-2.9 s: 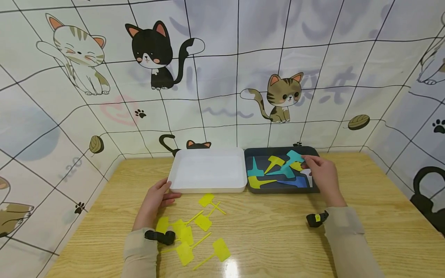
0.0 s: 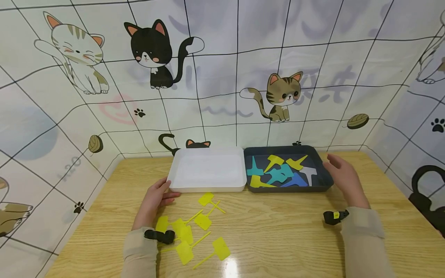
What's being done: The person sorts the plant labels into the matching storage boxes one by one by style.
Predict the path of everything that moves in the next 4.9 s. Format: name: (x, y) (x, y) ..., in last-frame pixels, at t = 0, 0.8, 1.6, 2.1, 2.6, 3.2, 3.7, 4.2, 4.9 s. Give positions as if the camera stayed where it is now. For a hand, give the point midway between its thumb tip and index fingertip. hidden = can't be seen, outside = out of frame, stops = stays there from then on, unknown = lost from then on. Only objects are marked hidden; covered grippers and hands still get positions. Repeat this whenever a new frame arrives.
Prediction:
left hand: (172, 179) (172, 179) (172, 179) (173, 177) (170, 186) (189, 216) (197, 218) (196, 216) (194, 207)
right hand: (330, 157) (330, 167) stops

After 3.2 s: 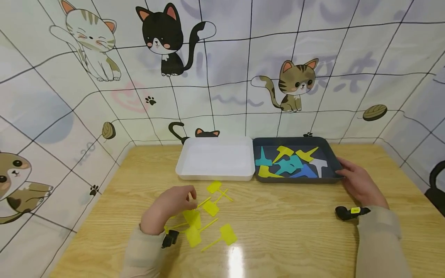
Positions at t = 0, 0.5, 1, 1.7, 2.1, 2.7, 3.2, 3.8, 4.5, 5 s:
yellow thin-stemmed plant label: (192, 212) (194, 210) (194, 211) (192, 210) (188, 200) (188, 183) (192, 176) (193, 169) (195, 167) (198, 167)
left hand: (198, 203) (205, 206) (205, 204) (203, 195) (195, 188) (190, 177) (186, 165) (183, 166) (188, 169) (190, 170)

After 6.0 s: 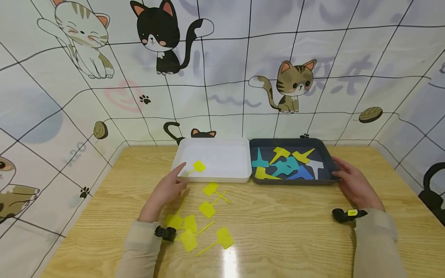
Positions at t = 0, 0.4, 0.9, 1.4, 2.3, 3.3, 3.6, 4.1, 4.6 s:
yellow thin-stemmed plant label: (222, 239) (222, 239) (222, 239) (222, 239) hidden (221, 223) (223, 224) (226, 218) (232, 213)
left hand: (189, 171) (194, 176) (214, 197) (226, 234) (230, 233) (209, 221) (209, 228) (215, 223) (221, 213)

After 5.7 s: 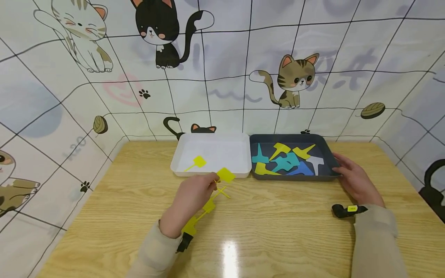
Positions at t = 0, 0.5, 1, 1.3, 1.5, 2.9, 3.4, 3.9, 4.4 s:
yellow thin-stemmed plant label: (224, 176) (224, 165) (215, 151) (209, 147) (209, 148) (213, 160) stops
left hand: (220, 184) (221, 172) (217, 160) (219, 159) (220, 161) (224, 169) stops

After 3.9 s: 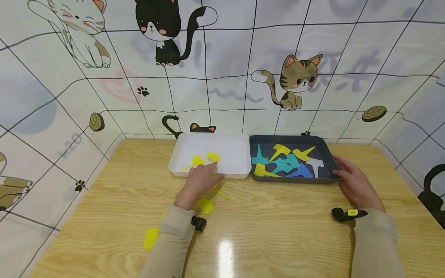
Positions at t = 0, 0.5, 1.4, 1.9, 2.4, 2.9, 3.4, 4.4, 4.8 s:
yellow thin-stemmed plant label: hidden hidden (188, 230) (188, 230) (187, 228) (188, 228) (194, 238) (257, 189) (260, 169)
left hand: (224, 169) (223, 167) (211, 179) (190, 215) (187, 228) (187, 233) (196, 236) (257, 181) (255, 162)

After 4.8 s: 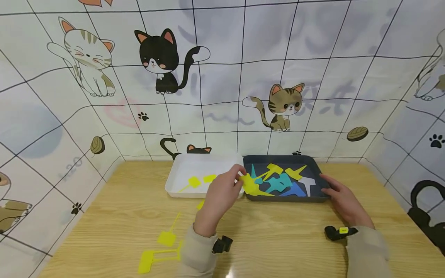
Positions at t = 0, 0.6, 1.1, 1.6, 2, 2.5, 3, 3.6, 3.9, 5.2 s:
yellow thin-stemmed plant label: (250, 185) (236, 175) (229, 181) (228, 183) stops
yellow thin-stemmed plant label: (148, 261) (148, 261) (148, 261) (148, 261) (148, 261) (148, 261) (148, 261) (148, 261) (148, 261) (143, 271)
left hand: (246, 179) (235, 176) (231, 184) (234, 189) (234, 189) (235, 189) (236, 184) (186, 211) (164, 237) (147, 275)

